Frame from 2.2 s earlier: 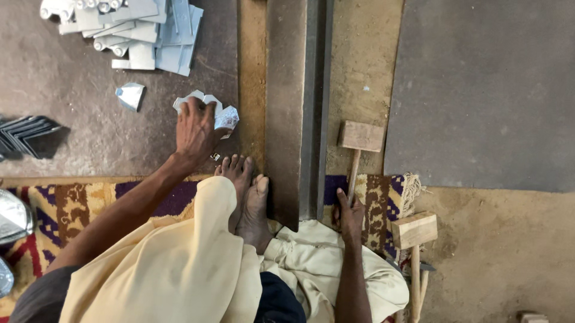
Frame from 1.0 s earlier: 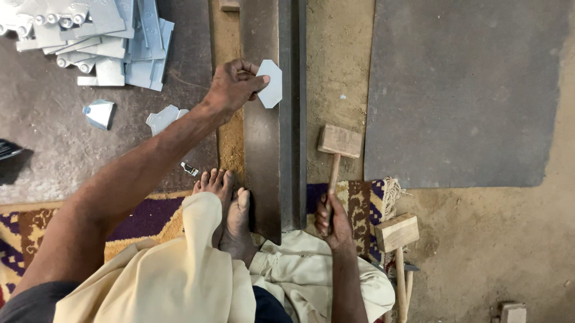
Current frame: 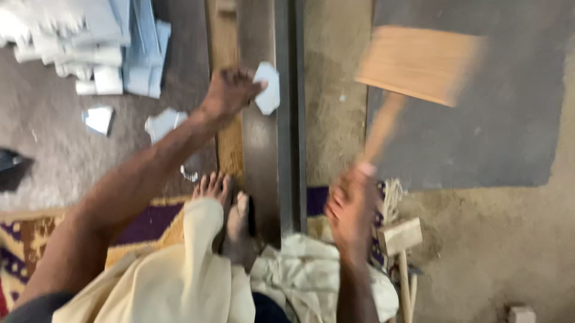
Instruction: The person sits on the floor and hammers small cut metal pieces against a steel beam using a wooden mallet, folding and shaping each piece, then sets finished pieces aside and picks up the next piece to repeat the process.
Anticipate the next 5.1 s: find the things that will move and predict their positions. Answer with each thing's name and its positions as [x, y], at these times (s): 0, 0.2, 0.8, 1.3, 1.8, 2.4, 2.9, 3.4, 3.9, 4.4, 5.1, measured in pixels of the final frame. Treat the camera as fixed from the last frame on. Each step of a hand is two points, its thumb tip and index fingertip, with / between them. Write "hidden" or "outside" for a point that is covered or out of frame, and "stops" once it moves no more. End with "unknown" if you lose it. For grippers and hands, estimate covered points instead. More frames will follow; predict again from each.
wooden mallet: [402, 92] [504, 155] [366, 102] [429, 130] [346, 102] [317, 126] [333, 139] [317, 117] [325, 110] [348, 95] [336, 100]
small cut sheet-metal piece: [266, 88] [267, 90] [266, 91] [267, 94] [265, 95] [266, 94] [264, 82] [264, 77] [263, 75] [263, 75] [261, 80]
left hand: [266, 83]/[259, 87] [264, 86]/[258, 84] [264, 89]/[259, 88] [266, 94]/[260, 94] [265, 92]/[259, 90] [266, 92]/[258, 93] [263, 85]/[260, 80] [261, 76]/[265, 85] [261, 69]/[262, 85] [259, 77]/[263, 86] [257, 80]/[257, 93]
right hand: [370, 173]/[348, 184] [390, 201]/[361, 194] [347, 162]/[326, 180] [362, 161]/[337, 169] [338, 153]/[319, 173] [316, 173]/[302, 194] [323, 188]/[309, 206] [311, 179]/[299, 190] [320, 170]/[313, 196] [372, 168]/[347, 176] [332, 156]/[315, 169]

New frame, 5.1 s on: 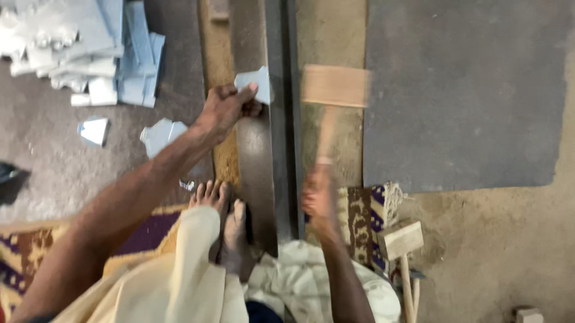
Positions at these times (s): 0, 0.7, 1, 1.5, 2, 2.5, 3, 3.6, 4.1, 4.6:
wooden mallet: [332, 105] [307, 118] [311, 135] [309, 136] [425, 122] [476, 128] [308, 108] [455, 93] [438, 134] [314, 119]
small cut sheet-metal piece: [255, 85] [254, 84] [260, 80] [263, 95] [264, 94] [264, 97] [262, 99] stops
left hand: [251, 86]/[252, 99] [254, 86]/[258, 92] [259, 92]/[254, 93] [248, 89]/[251, 101] [253, 88]/[253, 105] [253, 92]/[253, 107] [256, 96]/[257, 108] stops
right hand: [329, 161]/[312, 175] [308, 172]/[300, 195] [299, 185]/[301, 201] [301, 185]/[297, 200] [346, 162]/[324, 173] [382, 184]/[349, 183] [313, 161]/[304, 185] [374, 185]/[351, 189] [361, 172]/[337, 183] [306, 172]/[300, 193]

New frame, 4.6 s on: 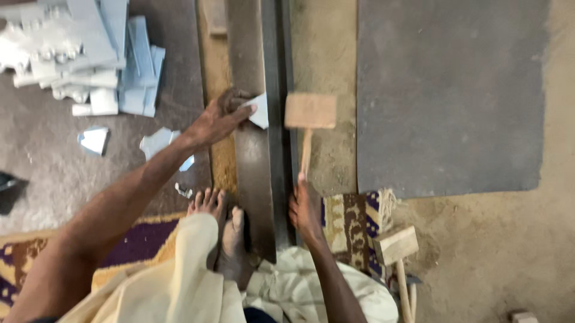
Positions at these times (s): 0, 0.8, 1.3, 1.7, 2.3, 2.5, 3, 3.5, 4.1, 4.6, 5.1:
wooden mallet: [309, 127] [511, 155] [321, 107] [311, 116] [326, 160] [327, 160] [327, 160] [328, 160] [327, 161] [327, 156] [514, 145]
small cut sheet-metal piece: [258, 110] [254, 95] [253, 95] [252, 99] [85, 135] [75, 134] stops
small cut sheet-metal piece: [186, 162] [186, 162] [186, 162] [186, 162] [186, 162] [186, 162] [177, 148] [181, 144] [244, 97] [254, 100] [255, 100]
left hand: [253, 106]/[249, 98] [251, 92]/[248, 94] [251, 96]/[250, 96] [251, 96]/[251, 98] [101, 138]/[89, 137] [102, 131]/[83, 123] [192, 157]/[160, 136] [188, 149]/[181, 141] [245, 90]/[242, 90] [251, 95]/[248, 96] [253, 95]/[249, 95]
right hand: [302, 178]/[297, 199] [389, 202]/[362, 195] [318, 161]/[304, 179] [310, 170]/[301, 189] [309, 201]/[311, 217] [309, 203]/[311, 217] [309, 203]/[309, 215] [308, 203]/[309, 216] [308, 204]/[310, 216] [325, 196]/[316, 214] [391, 214]/[360, 200]

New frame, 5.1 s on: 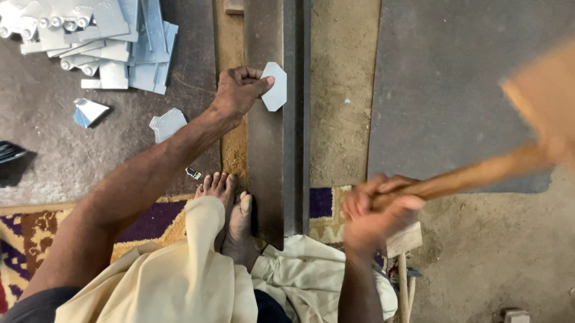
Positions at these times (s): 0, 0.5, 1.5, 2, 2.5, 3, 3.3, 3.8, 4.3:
wooden mallet: [544, 151] [474, 105] [413, 123] [316, 97] [455, 114] [335, 109] [336, 127] [333, 115] [441, 136]
left hand: [270, 81]/[266, 80] [272, 81]/[268, 81] [272, 80]/[270, 81] [274, 82]/[269, 83] [274, 78]/[272, 80] [272, 75]/[269, 84] [274, 90]/[264, 99] [261, 94]/[248, 103] [263, 95]/[253, 104]
right hand: [408, 210]/[376, 194] [406, 202]/[372, 200] [356, 168]/[336, 182] [311, 160]/[307, 180] [362, 165]/[351, 164] [332, 174]/[334, 178] [327, 177]/[317, 195] [330, 169]/[313, 190] [382, 173]/[354, 179]

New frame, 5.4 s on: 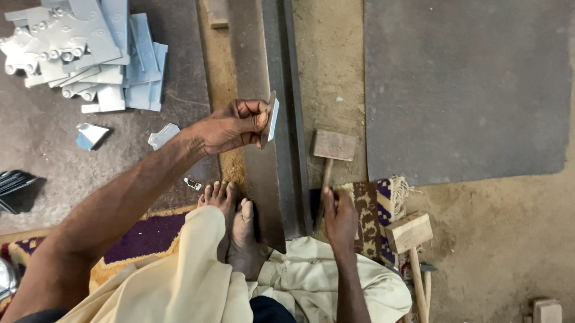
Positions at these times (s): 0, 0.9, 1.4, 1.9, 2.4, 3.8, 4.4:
wooden mallet: [331, 157] [333, 158] [331, 157] [442, 124] [538, 145] [422, 131] [313, 141]
small cut sheet-metal piece: [272, 118] [274, 124] [259, 87] [259, 88] [260, 89] [256, 90] [262, 82]
left hand: [264, 118]/[266, 124] [268, 129]/[272, 127] [252, 87]/[259, 96] [252, 87]/[260, 97] [254, 87]/[260, 101] [256, 91]/[263, 99] [262, 92]/[261, 91]
right hand: [325, 190]/[331, 192] [291, 154]/[295, 147] [316, 201]/[328, 206] [388, 194]/[363, 200] [418, 192]/[382, 186] [367, 156]/[343, 168] [308, 191]/[304, 205]

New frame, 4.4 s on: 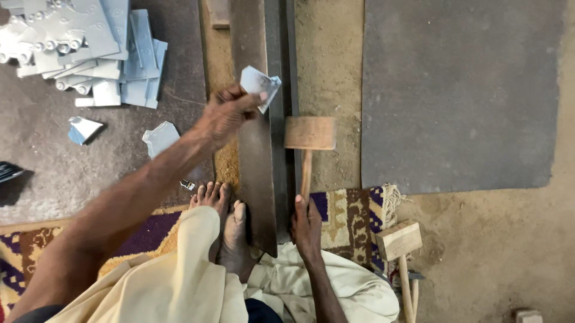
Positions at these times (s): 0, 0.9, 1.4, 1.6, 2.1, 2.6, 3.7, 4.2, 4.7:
wooden mallet: [308, 148] [430, 99] [393, 86] [548, 160] [326, 107] [318, 120] [355, 112] [312, 134] [345, 124]
small cut sheet-metal piece: [261, 88] [263, 95] [263, 96] [262, 96] [262, 98] [261, 98] [262, 106] stops
left hand: [260, 98]/[259, 97] [252, 90]/[256, 101] [254, 92]/[255, 104] [251, 94]/[254, 105] [252, 96]/[259, 104] [254, 94]/[249, 98] [254, 107]/[255, 112] [258, 104]/[254, 99] [260, 98]/[256, 108]
right hand: [301, 196]/[297, 210] [385, 190]/[358, 196] [371, 162]/[350, 179] [420, 196]/[384, 186] [337, 160]/[320, 179] [305, 173]/[302, 191] [345, 161]/[326, 171] [309, 183]/[304, 205] [339, 173]/[318, 187]

